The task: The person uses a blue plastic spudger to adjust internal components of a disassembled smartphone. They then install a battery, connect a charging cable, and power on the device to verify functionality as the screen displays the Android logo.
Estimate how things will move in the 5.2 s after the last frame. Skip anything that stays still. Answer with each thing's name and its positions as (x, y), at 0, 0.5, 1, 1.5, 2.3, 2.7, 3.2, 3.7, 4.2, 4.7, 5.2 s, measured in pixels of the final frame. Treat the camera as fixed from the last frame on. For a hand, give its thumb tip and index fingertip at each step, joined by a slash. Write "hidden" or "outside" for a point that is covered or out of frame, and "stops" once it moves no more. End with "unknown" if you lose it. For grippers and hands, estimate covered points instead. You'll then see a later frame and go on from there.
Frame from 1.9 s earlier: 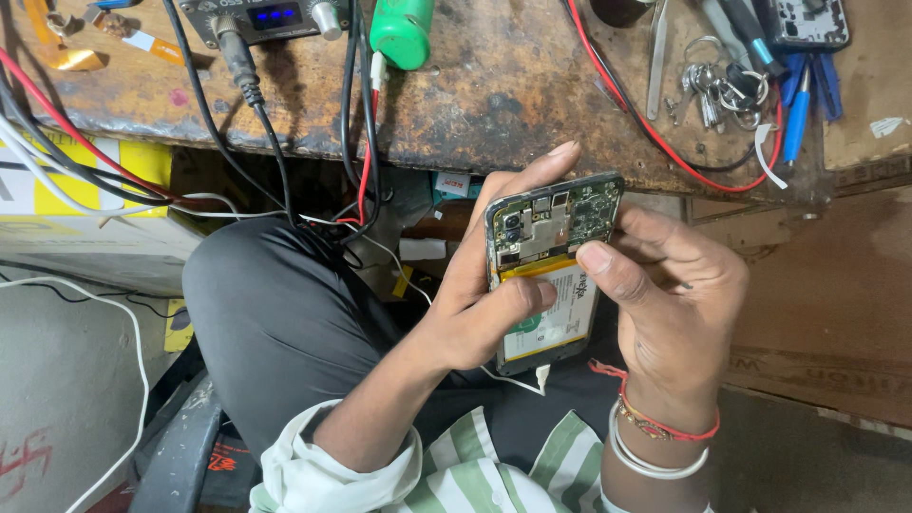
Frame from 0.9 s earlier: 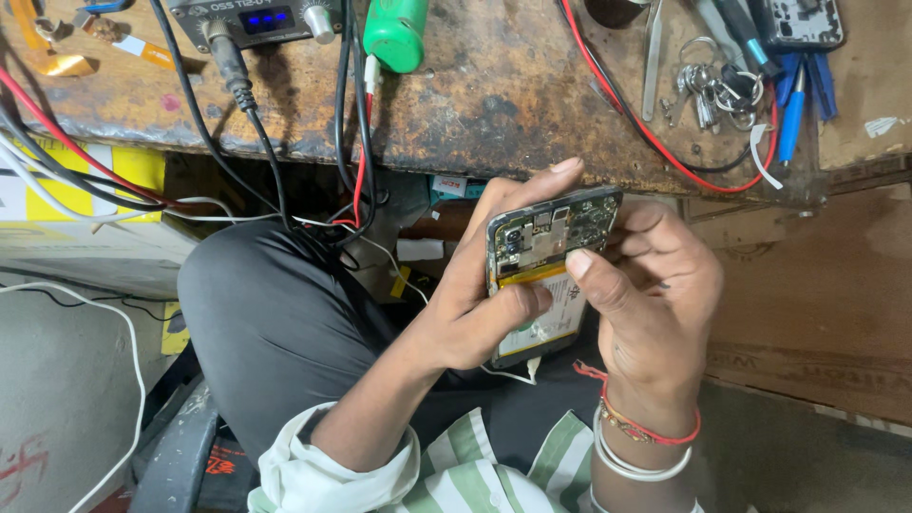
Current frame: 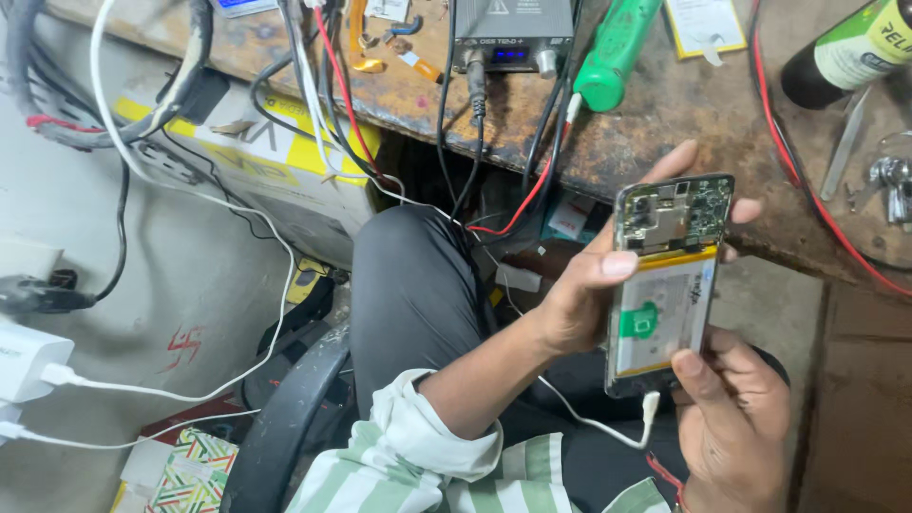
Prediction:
black smartphone with open back: (665, 282) (674, 310) (612, 252) (608, 258) (610, 269) stops
white charging cable: (650, 408) (661, 418) (618, 349) (611, 350) stops
left hand: (627, 265)/(684, 163) (698, 266)/(706, 261) (690, 216)/(681, 209) (683, 216)/(674, 205) stops
right hand: (690, 361)/(676, 330) (672, 381)/(628, 357) (644, 334)/(632, 321) (630, 336)/(624, 324) (622, 336)/(617, 325) (620, 336)/(617, 326) (620, 337)/(617, 319) (619, 338)/(617, 323) stops

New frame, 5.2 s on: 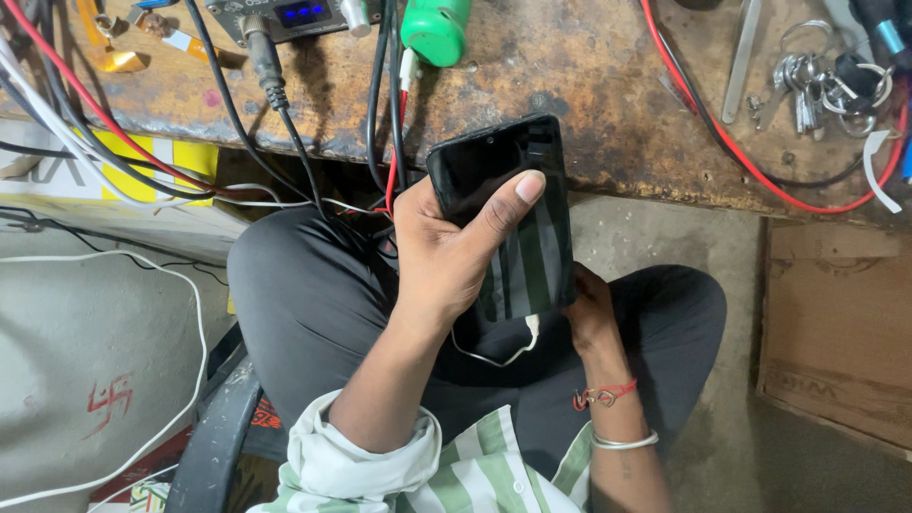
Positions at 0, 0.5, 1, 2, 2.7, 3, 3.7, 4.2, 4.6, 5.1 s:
black smartphone with open back: (509, 225) (508, 222) (512, 220) (523, 207) (506, 234) (529, 239) (641, 281) (645, 301) (630, 286) (627, 286)
white charging cable: (533, 326) (532, 323) (535, 321) (545, 295) (566, 329) (639, 341) outside (893, 308) (895, 305) (869, 275)
left hand: (527, 188)/(526, 174) (528, 185)/(525, 175) (531, 187)/(524, 169) (528, 186)/(525, 161) (506, 181)/(495, 148) (512, 197)/(511, 153) (611, 298)/(688, 258) (607, 318)/(690, 289) (578, 312)/(664, 257) (577, 326)/(667, 266)
right hand: (551, 280)/(548, 269) (549, 285)/(547, 270) (555, 281)/(552, 267) (569, 261)/(560, 254) (547, 321)/(571, 311) (585, 356)/(618, 303) (878, 415)/(889, 365) (802, 348)/(841, 303) (705, 302)/(827, 296) (677, 287)/(791, 286)

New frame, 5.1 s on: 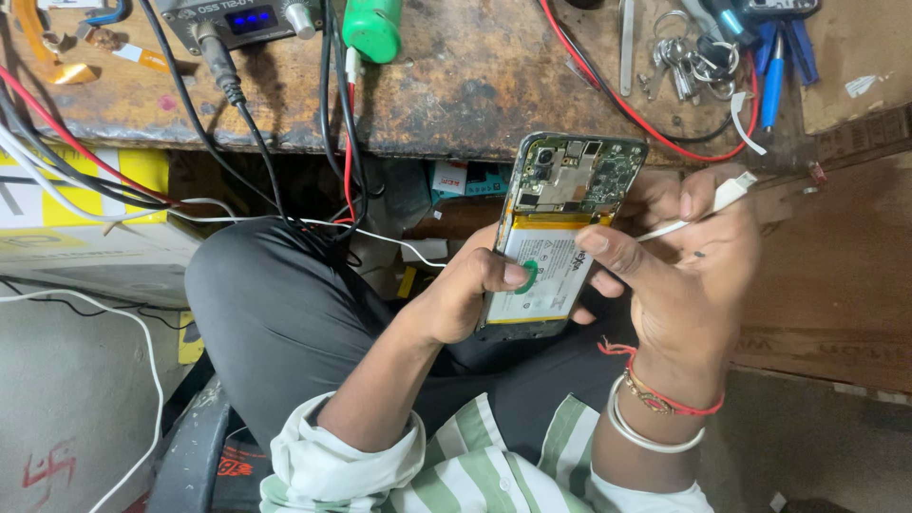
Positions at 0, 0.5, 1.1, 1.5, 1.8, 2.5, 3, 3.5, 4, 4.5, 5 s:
black smartphone with open back: (556, 238) (552, 237) (542, 226) (542, 223) (546, 226) (546, 231) (551, 231) (549, 229) (546, 224) (559, 227) (431, 170)
white charging cable: (731, 191) (721, 185) (684, 175) (708, 187) (733, 251) (709, 188) (648, 159) (654, 168) (645, 160) (647, 171) (672, 182)
left hand: (518, 279)/(588, 222) (519, 276)/(588, 220) (507, 268)/(575, 218) (510, 257)/(567, 211) (522, 258)/(569, 203) (524, 268)/(568, 183) (521, 275)/(559, 159) (517, 274)/(557, 161) (509, 273)/(548, 153) (522, 267)/(565, 164) (426, 214)/(465, 119)
right hand: (595, 229)/(681, 214) (599, 217)/(676, 217) (584, 208)/(648, 202) (597, 196)/(660, 202) (646, 254)/(690, 235) (588, 210)/(664, 195) (573, 213)/(593, 178) (562, 212)/(599, 175) (551, 217)/(582, 175) (564, 229)/(571, 199) (668, 183)/(622, 185)

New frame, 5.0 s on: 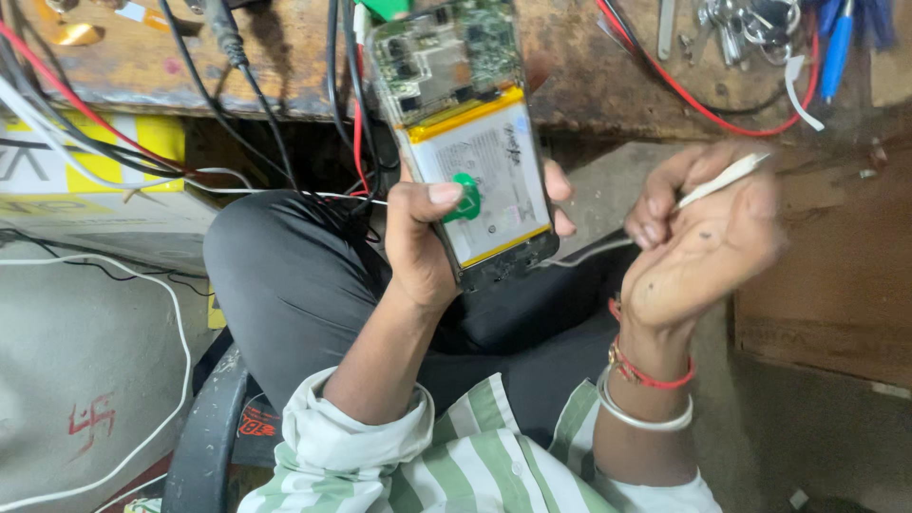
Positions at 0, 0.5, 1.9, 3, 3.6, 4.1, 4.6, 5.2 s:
black smartphone with open back: (463, 150) (374, 151) (478, 152) (499, 164) (486, 144) (492, 160) (471, 178) (502, 215)
white charging cable: (737, 171) (503, 269) (510, 305) (510, 280) (499, 262) (502, 272) (495, 295) (509, 332)
left hand: (454, 197)/(503, 94) (357, 191)/(380, 63) (475, 159)/(488, 134) (484, 176)/(482, 161) (468, 160)/(466, 145) (474, 164)/(474, 138) (478, 158)/(472, 130) (511, 197)/(517, 180)
right hand: (731, 172)/(675, 172) (505, 285)/(524, 257) (540, 265)/(542, 214) (566, 229)/(551, 220) (509, 241)/(501, 239) (505, 247)/(498, 239) (509, 254)/(504, 243) (575, 238)/(558, 231)

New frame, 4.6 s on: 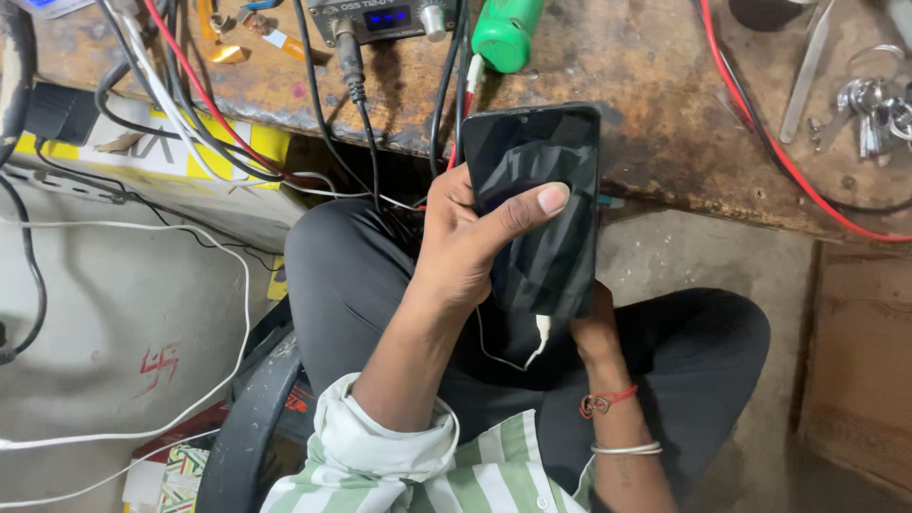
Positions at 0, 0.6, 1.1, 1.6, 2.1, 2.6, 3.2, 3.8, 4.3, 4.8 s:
black smartphone with open back: (537, 211) (567, 255) (566, 260) (567, 261) (569, 261) (556, 245) (547, 233) stops
white charging cable: (543, 328) (557, 369) (552, 370) (551, 367) (554, 366) (535, 355) (515, 348) stops
left hand: (554, 202)/(551, 174) (579, 241)/(586, 225) (575, 251)/(586, 234) (576, 251)/(587, 236) (579, 252)/(592, 230) (569, 222)/(579, 210) (553, 217)/(571, 192) stops
right hand: (560, 287)/(557, 276) (636, 289)/(619, 279) (638, 303)/(619, 292) (637, 306)/(616, 293) (635, 299)/(618, 292) (621, 259)/(609, 252) (615, 246)/(602, 243) stops

